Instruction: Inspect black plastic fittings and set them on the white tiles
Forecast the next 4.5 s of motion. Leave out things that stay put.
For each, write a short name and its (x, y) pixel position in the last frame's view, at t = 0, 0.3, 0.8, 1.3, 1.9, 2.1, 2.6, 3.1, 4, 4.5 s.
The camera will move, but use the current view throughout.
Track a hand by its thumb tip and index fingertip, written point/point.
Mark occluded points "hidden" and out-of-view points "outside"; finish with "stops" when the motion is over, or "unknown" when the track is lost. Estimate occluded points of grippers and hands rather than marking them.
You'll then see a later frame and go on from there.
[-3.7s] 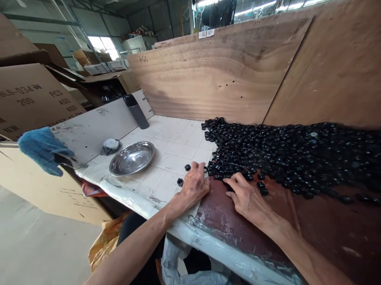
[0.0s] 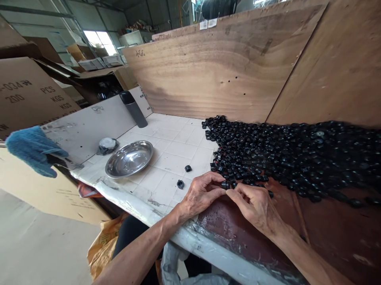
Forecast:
black plastic fitting: (227, 184) (228, 187) (228, 195) (214, 191) (197, 185) stops
black plastic fitting: hidden hidden hidden (224, 190) (216, 187) (220, 185) (228, 183) (228, 184) (230, 188) (229, 186)
left hand: (227, 191)/(226, 183) (227, 192)/(227, 184) (225, 196)/(225, 190) (209, 191)/(211, 186) (218, 191)/(219, 186) (223, 189)/(222, 183) (231, 189)/(227, 180) (232, 188)/(227, 181) (233, 193)/(233, 187) (231, 190)/(229, 183)
right hand: (229, 192)/(234, 200) (230, 190)/(231, 191) (225, 195)/(224, 193) (249, 189)/(249, 189) (236, 194)/(229, 192) (237, 194)/(234, 194) (233, 184)/(231, 180) (232, 186)/(231, 181) (236, 186)/(235, 196) (237, 185)/(243, 201)

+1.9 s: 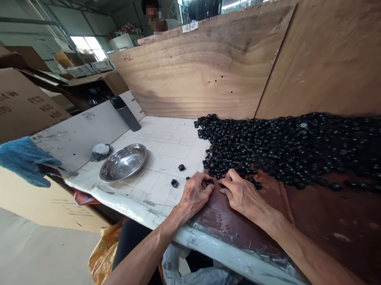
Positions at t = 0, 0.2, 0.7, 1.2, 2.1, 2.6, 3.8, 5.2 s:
black plastic fitting: (208, 183) (211, 181) (217, 177) (217, 178) (219, 182) (216, 180) (216, 179) (182, 179)
left hand: (210, 186)/(211, 181) (214, 184)/(213, 179) (219, 183)/(217, 175) (219, 182)/(216, 176) (221, 187)/(221, 181) (219, 184)/(218, 177) (219, 183)/(218, 177) (211, 180)/(213, 173)
right hand: (227, 188)/(221, 186) (227, 187)/(224, 188) (222, 178)/(221, 175) (221, 180)/(221, 176) (224, 179)/(225, 190) (224, 179)/(231, 193) (222, 181)/(222, 180) (228, 191)/(225, 191)

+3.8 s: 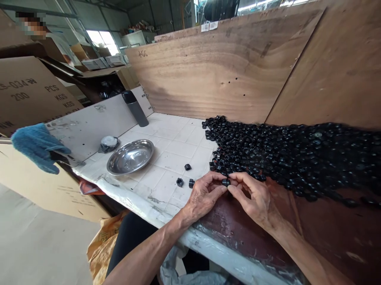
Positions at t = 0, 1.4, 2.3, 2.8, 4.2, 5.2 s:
black plastic fitting: (226, 182) (192, 178) stops
left hand: (228, 187)/(227, 180) (218, 182)/(220, 175) (226, 190)/(227, 180) (228, 185)/(225, 179) stops
right hand: (231, 185)/(230, 183) (234, 196)/(231, 195) (234, 185)/(232, 182) (232, 185)/(232, 180) (232, 182)/(233, 176) (232, 183)/(235, 190)

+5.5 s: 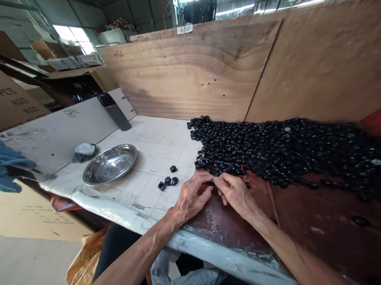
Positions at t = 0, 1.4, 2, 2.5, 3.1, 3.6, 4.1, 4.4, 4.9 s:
black plastic fitting: (212, 183) (170, 181) stops
black plastic fitting: hidden hidden (203, 174) (206, 178) (211, 174) stops
left hand: (209, 188)/(214, 179) (206, 179)/(210, 175) (201, 177)/(207, 167) (203, 181)/(208, 174) (207, 179)/(211, 170) (211, 180)/(208, 170) (211, 179)/(210, 173) stops
right hand: (215, 177)/(220, 193) (225, 188)/(226, 189) (219, 183)/(214, 181) (219, 189)/(211, 188) (218, 178)/(213, 172) (215, 175)/(211, 172) (215, 176)/(214, 170) (219, 170)/(221, 184) (216, 172)/(220, 185)

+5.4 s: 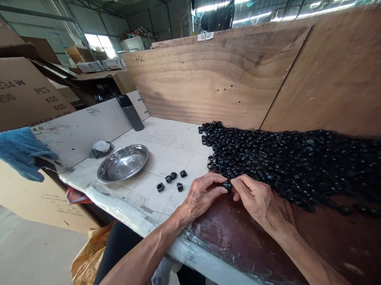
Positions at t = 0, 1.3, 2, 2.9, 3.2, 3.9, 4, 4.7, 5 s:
black plastic fitting: (227, 185) (208, 211) (189, 194) stops
left hand: (227, 190)/(228, 182) (203, 215)/(210, 211) (220, 192)/(222, 193) (226, 189)/(223, 181) (227, 190)/(225, 183) (228, 192)/(228, 186) (229, 192)/(228, 185) (227, 189)/(226, 182) (227, 188)/(226, 182)
right hand: (234, 181)/(234, 190) (209, 207)/(211, 213) (232, 194)/(227, 191) (231, 186)/(226, 182) (231, 184)/(229, 183) (232, 184)/(230, 194) (233, 183)/(230, 186) (233, 184)/(230, 192) (233, 184)/(234, 194)

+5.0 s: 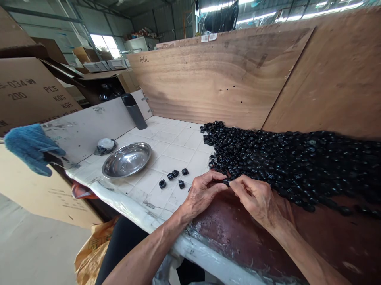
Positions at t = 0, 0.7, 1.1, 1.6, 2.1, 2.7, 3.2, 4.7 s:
black plastic fitting: (226, 182) (225, 182) (227, 184) (185, 171) (190, 166) stops
black plastic fitting: hidden hidden hidden hidden (222, 185) (228, 179) stops
left hand: (227, 185)/(226, 180) (228, 186)/(227, 180) (228, 188)/(227, 182) (192, 182)/(194, 179) (221, 189)/(226, 183) (229, 184)/(226, 175) (230, 185)/(223, 187) (230, 185)/(229, 178)
right hand: (233, 182)/(234, 191) (231, 184)/(230, 185) (230, 183)/(230, 188) (236, 189)/(235, 186) (230, 191)/(229, 191) (235, 181)/(234, 177) stops

